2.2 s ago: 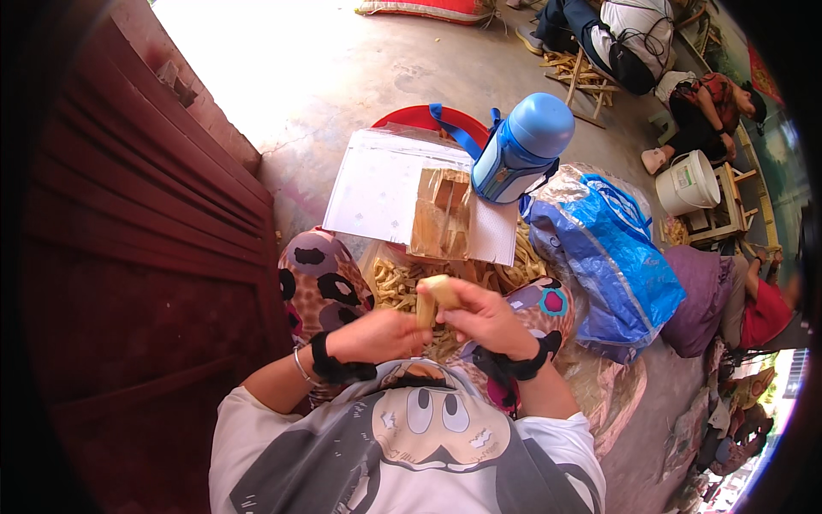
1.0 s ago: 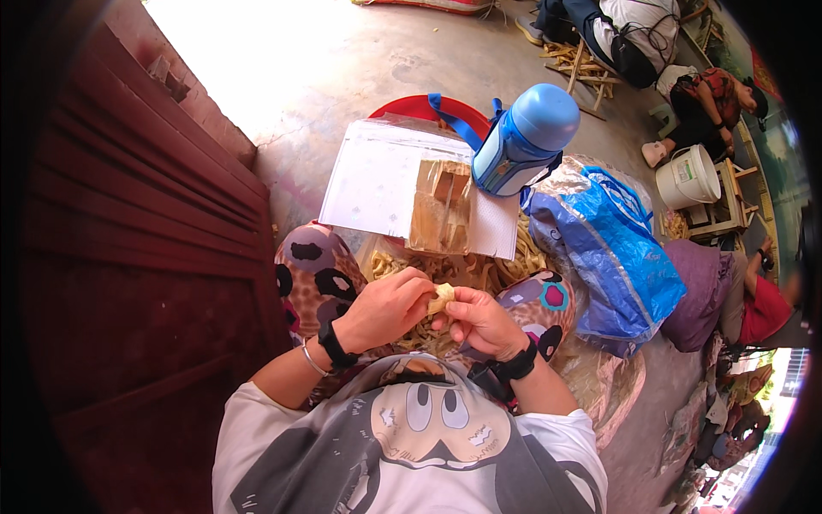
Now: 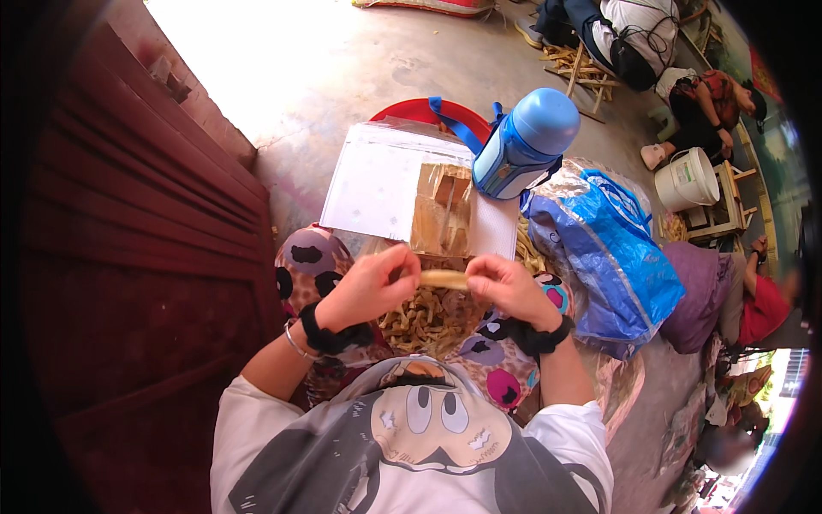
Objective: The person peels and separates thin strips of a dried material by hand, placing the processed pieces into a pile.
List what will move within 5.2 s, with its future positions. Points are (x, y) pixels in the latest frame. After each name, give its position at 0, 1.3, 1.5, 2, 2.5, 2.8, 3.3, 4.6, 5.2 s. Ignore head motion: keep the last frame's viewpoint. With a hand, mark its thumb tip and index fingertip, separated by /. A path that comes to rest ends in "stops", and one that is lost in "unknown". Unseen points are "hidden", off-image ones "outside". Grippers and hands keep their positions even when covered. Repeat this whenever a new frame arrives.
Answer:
pale yellow dried strip: (443, 279) (444, 298) (449, 307) (436, 304) (446, 301) (438, 315) (454, 247) (450, 313) (436, 311)
left hand: (415, 282)/(416, 278) (432, 314)/(437, 303) (433, 316)/(439, 304) (425, 304)/(424, 293) (426, 306)/(415, 308) (433, 297)/(434, 306) (427, 254)/(423, 249) (425, 305)/(418, 306) (410, 308)/(424, 292)
right hand: (469, 278)/(466, 277) (454, 297)/(446, 293) (454, 292)/(448, 293) (444, 314)/(431, 299) (466, 296)/(457, 293) (458, 305)/(454, 303) (475, 247)/(472, 245) (426, 322)/(426, 316) (429, 326)/(427, 299)

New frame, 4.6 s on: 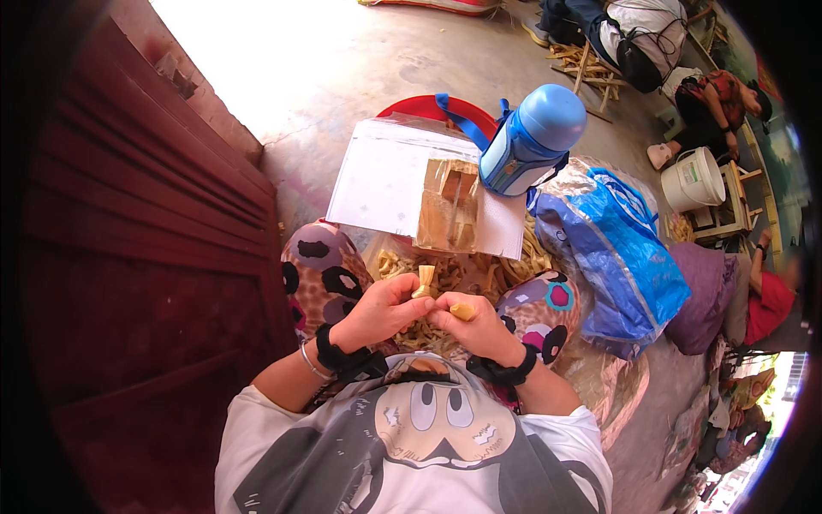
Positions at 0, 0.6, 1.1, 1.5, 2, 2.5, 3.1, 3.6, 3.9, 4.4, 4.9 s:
pale yellow dried strip: (456, 310) (442, 307) (444, 299) (459, 293) (445, 300) (452, 293) (448, 303) (450, 316) (449, 309) (458, 220) (473, 268)
left hand: (431, 301)/(424, 302) (416, 304)/(430, 288) (436, 316)/(436, 331) (438, 309)/(444, 296) (434, 305)/(437, 290) (442, 310)/(446, 288) (426, 297)/(414, 317) (438, 319)/(435, 314) (427, 306)/(425, 307) (425, 224)/(427, 215) (401, 256)/(406, 256)
right hand: (432, 319)/(432, 313) (435, 323)/(433, 296) (454, 316)/(444, 287) (466, 288)/(455, 284) (448, 306)/(445, 295) (461, 300)/(440, 281) (472, 303)/(465, 301) (457, 307)/(455, 311) (471, 301)/(468, 304) (482, 223)/(482, 224) (489, 264)/(478, 262)

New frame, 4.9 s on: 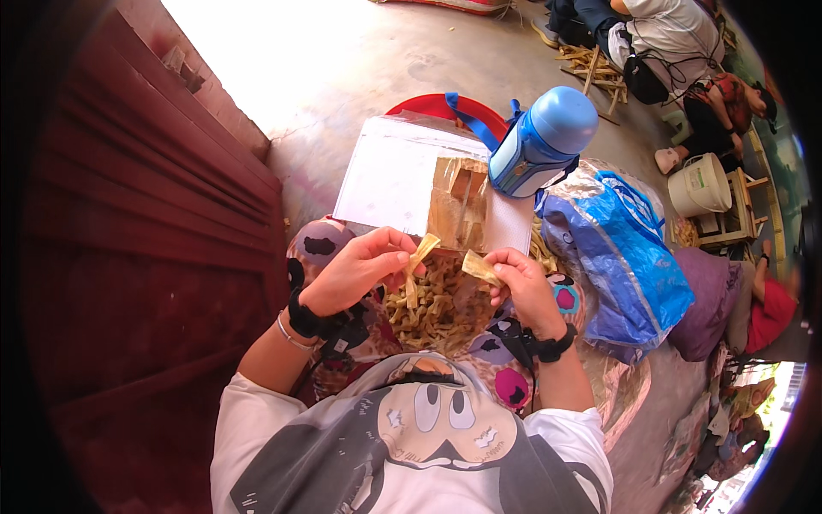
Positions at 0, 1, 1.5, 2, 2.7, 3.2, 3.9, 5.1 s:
pale yellow dried strip: (480, 269) (439, 306) (453, 279) (462, 218) hidden hidden hidden hidden
pale yellow dried strip: hidden hidden hidden hidden (521, 266) (461, 306) (460, 285) (456, 297)
short knotted yellow strip piece: (415, 263) (411, 282) (424, 257) (436, 200) (420, 249) hidden hidden hidden
left hand: (408, 255)/(414, 255) (430, 300)/(429, 289) (445, 271)/(448, 272) (451, 214)/(446, 212) (422, 256)/(438, 253) (435, 310)/(443, 278) (443, 321)/(436, 326) (445, 298)/(450, 289)
right hand: (496, 265)/(485, 262) (440, 307)/(435, 312) (462, 284)/(458, 283) (472, 223)/(470, 222) (565, 223)/(556, 223) (480, 294)/(471, 275) (464, 302)/(450, 278) (460, 298)/(457, 289)

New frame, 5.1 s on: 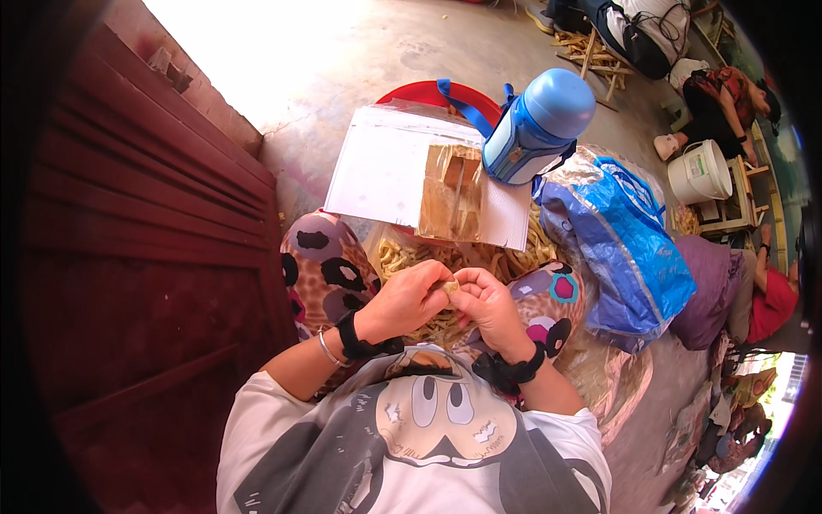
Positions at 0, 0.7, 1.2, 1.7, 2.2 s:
pale yellow dried strip: (451, 289) (449, 300) (455, 307) (453, 319) (459, 270)
left hand: (439, 291)/(445, 281) (443, 309)/(436, 303) (422, 309)/(418, 322) (429, 312)/(426, 314) (417, 296)/(431, 278)
right hand: (455, 290)/(452, 280) (461, 306)/(443, 297) (492, 298)/(488, 294) (483, 310)/(471, 308) (464, 299)/(455, 300)

